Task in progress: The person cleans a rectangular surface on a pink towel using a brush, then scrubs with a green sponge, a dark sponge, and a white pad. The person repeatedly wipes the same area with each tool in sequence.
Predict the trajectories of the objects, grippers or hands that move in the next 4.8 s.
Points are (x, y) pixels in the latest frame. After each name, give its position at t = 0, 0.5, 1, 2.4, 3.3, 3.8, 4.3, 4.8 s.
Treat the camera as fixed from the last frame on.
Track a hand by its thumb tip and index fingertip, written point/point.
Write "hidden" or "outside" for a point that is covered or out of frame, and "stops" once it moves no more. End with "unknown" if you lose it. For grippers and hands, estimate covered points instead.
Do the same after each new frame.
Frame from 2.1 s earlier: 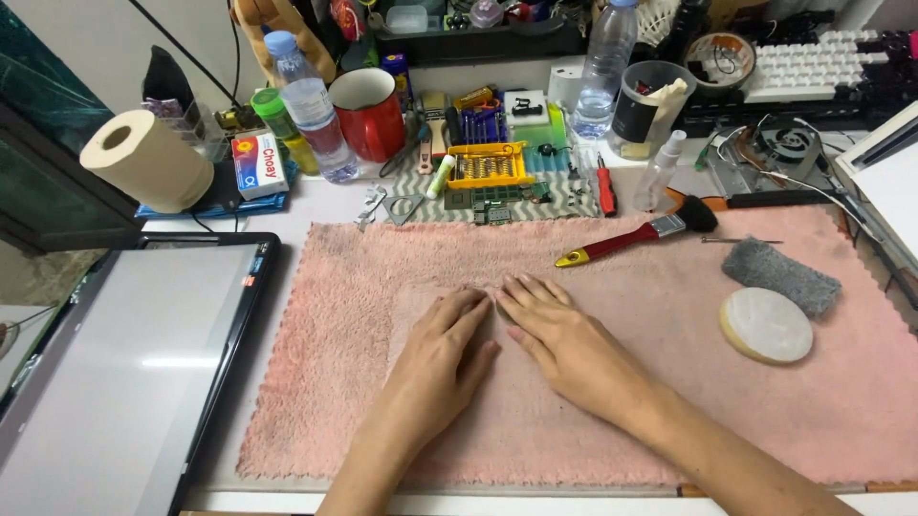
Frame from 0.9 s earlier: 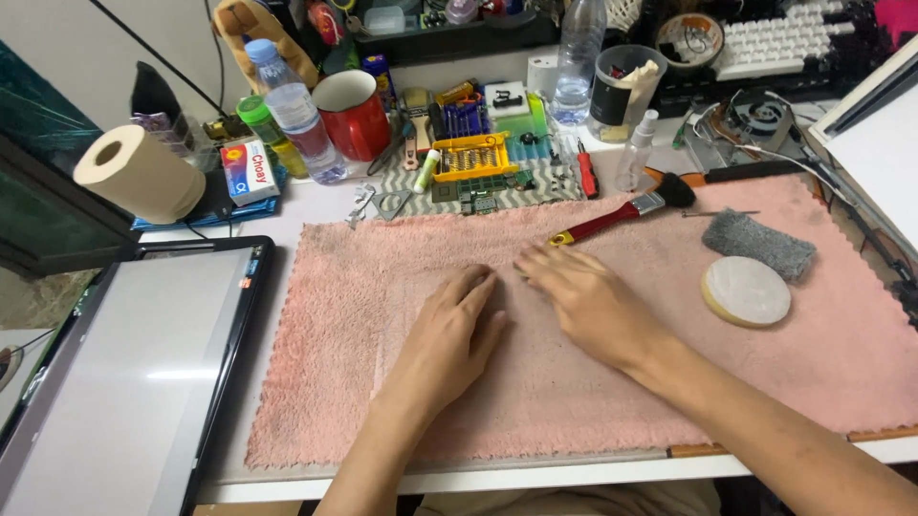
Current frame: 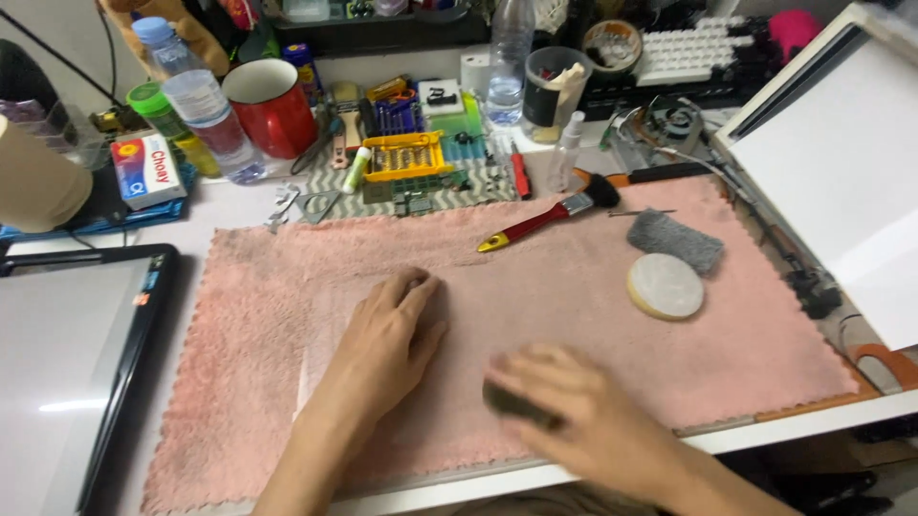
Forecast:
dark green round sponge: (519, 401) (534, 340) (567, 281) (321, 450) (619, 372) (325, 410) (601, 343) (334, 382)
left hand: (439, 325)/(438, 280) (493, 340)/(485, 291) (495, 342)/(487, 290) (318, 383)/(317, 341) (326, 389)/(320, 338) (328, 459)/(311, 331) (329, 457)/(309, 327) (343, 444)/(318, 322)
right hand: (506, 430)/(485, 366) (522, 370)/(497, 332) (549, 295)/(540, 254) (305, 497)/(277, 468) (612, 402)/(581, 373) (320, 449)/(285, 430) (596, 367)/(565, 345) (327, 425)/(296, 397)

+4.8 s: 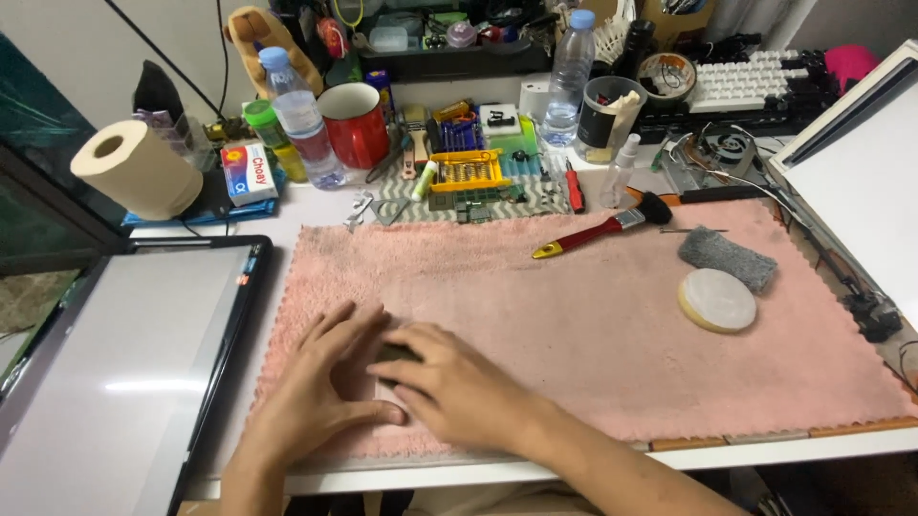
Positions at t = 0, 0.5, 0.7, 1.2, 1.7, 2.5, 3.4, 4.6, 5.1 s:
dark green round sponge: (402, 361) (633, 324) (580, 307) (440, 331) (602, 305) (470, 297) (442, 307) (389, 313) (406, 324)
left hand: (405, 419)/(387, 309) (406, 419)/(386, 308) (409, 390)/(386, 305) (420, 401)/(388, 286) (420, 388)/(391, 286) (411, 358)/(391, 320) (396, 340)/(375, 284) (406, 355)/(384, 275) (392, 313)/(405, 289)
right hand: (395, 398)/(368, 372) (626, 346)/(595, 325) (574, 337)/(547, 308) (437, 364)/(405, 340) (599, 321)/(572, 293) (468, 322)/(446, 305) (427, 323)/(410, 287) (395, 338)/(383, 331) (406, 358)/(394, 354)

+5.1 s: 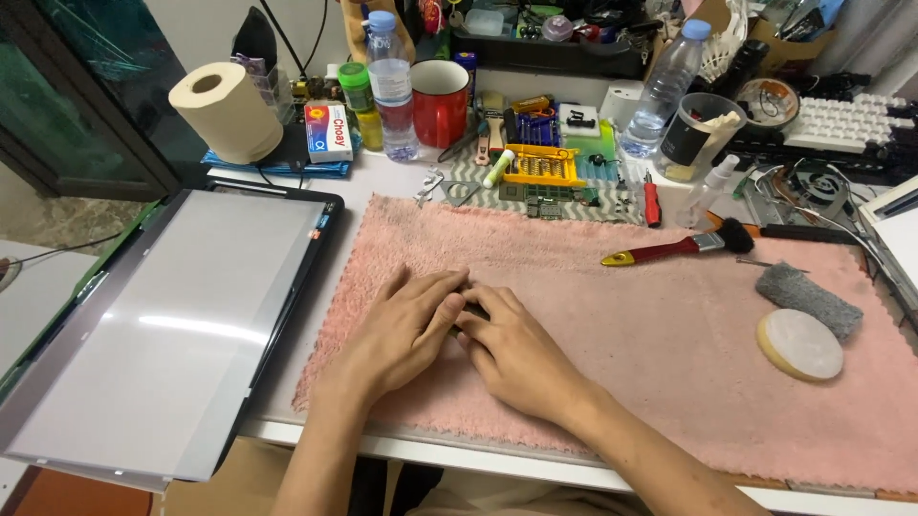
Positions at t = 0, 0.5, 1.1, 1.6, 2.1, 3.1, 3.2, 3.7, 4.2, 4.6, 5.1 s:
dark green round sponge: (472, 311) (462, 360) (507, 324) (499, 331) (549, 317) (580, 294) (577, 301) (606, 417) (621, 340) (663, 381) (659, 388)
left hand: (470, 297)/(476, 276) (458, 300)/(474, 288) (462, 309)/(475, 283) (464, 314)/(471, 289) (478, 319)/(500, 284) (546, 330)/(547, 300) (548, 336)/(545, 299) (542, 333)/(542, 306) (576, 342)/(574, 306) (584, 328)/(588, 309) (607, 342)/(610, 311)
right hand: (468, 345)/(453, 339) (448, 395)/(438, 365) (487, 339)/(470, 304) (490, 361)/(468, 335) (532, 329)/(523, 296) (569, 302)/(558, 270) (564, 312)/(550, 285) (590, 443)/(565, 400) (609, 352)/(589, 328) (645, 399)/(622, 361) (648, 410)/(626, 373)

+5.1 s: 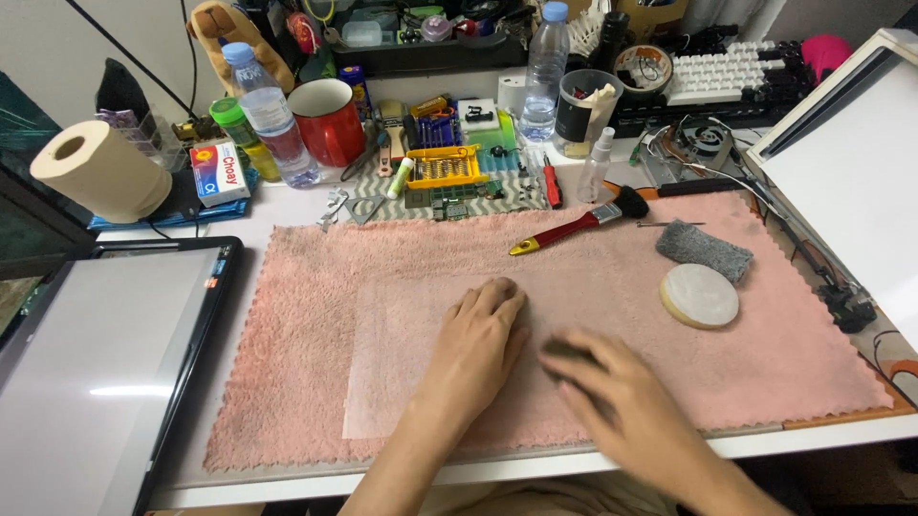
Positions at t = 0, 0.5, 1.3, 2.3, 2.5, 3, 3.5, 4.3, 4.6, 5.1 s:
dark green round sponge: (574, 364) (586, 284) (629, 308) (634, 242) stops
grey rectangular scrub cloth: (704, 251) (704, 251) (704, 251) (693, 239) (714, 240) (420, 295) (465, 299) (418, 319) (381, 352) (626, 310)
left hand: (522, 329)/(521, 297) (550, 334)/(546, 296) (450, 325)/(447, 302) unknown
right hand: (561, 389)/(539, 356) (571, 298)/(560, 269) (639, 335)/(623, 289) (679, 251)/(688, 229) (699, 232)/(716, 227) (401, 272)/(411, 265) (465, 274)/(467, 283) (395, 299)/(422, 286) (380, 331)/(384, 306) (624, 294)/(632, 283)

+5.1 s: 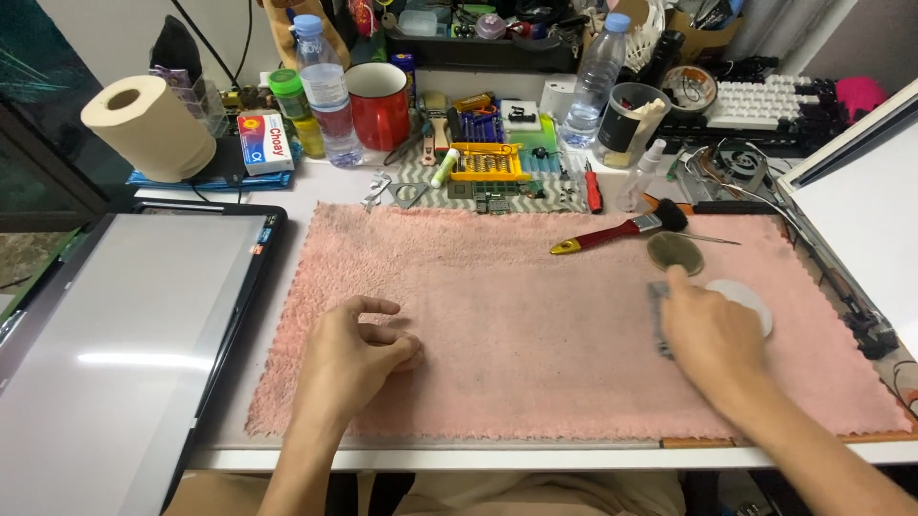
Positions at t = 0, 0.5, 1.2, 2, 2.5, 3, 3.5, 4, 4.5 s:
grey rectangular scrub cloth: (667, 318) (448, 340) (513, 347) (704, 329) (426, 378) (705, 375) (807, 306) (829, 311) (829, 311)
round white and yellow pad: (742, 308) (742, 308) (742, 308) (742, 308) (742, 308) (742, 308) (742, 308) (702, 300) (461, 272)
left hand: (409, 348)/(398, 315) (414, 329)/(408, 312) (472, 353)/(456, 305) (476, 355)/(474, 304) (426, 350)/(449, 307) (434, 351)/(438, 295) (430, 366)/(431, 313) (436, 327)/(445, 314) (436, 319)/(424, 317)
right hand: (664, 303)/(671, 293) (437, 305)/(441, 303) (513, 322)/(523, 315) (700, 300)/(711, 306) (445, 354)/(447, 320) (718, 353)/(724, 332) (823, 269)/(842, 266) (694, 326)/(677, 284) (458, 302)/(437, 277)

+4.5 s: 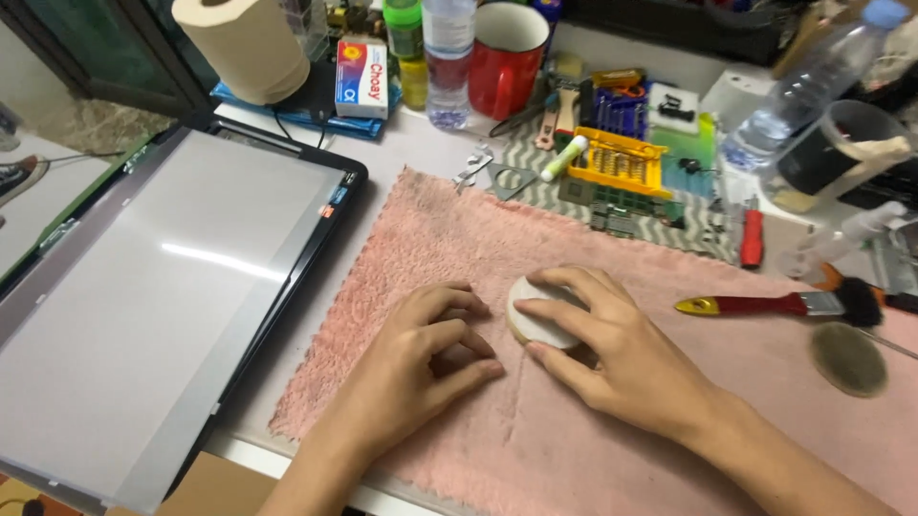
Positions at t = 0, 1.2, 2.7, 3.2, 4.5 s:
round white and yellow pad: (548, 312) (560, 352) (594, 371) (653, 353) (758, 391)
left hand: (503, 372)/(487, 360) (508, 367)/(502, 340) (520, 404)/(528, 345) (528, 438)/(540, 343) (492, 356)/(515, 343)
right hand: (534, 353)/(516, 312) (564, 371)/(550, 352) (611, 408)/(581, 374) (646, 391)/(625, 362) (743, 416)/(728, 391)

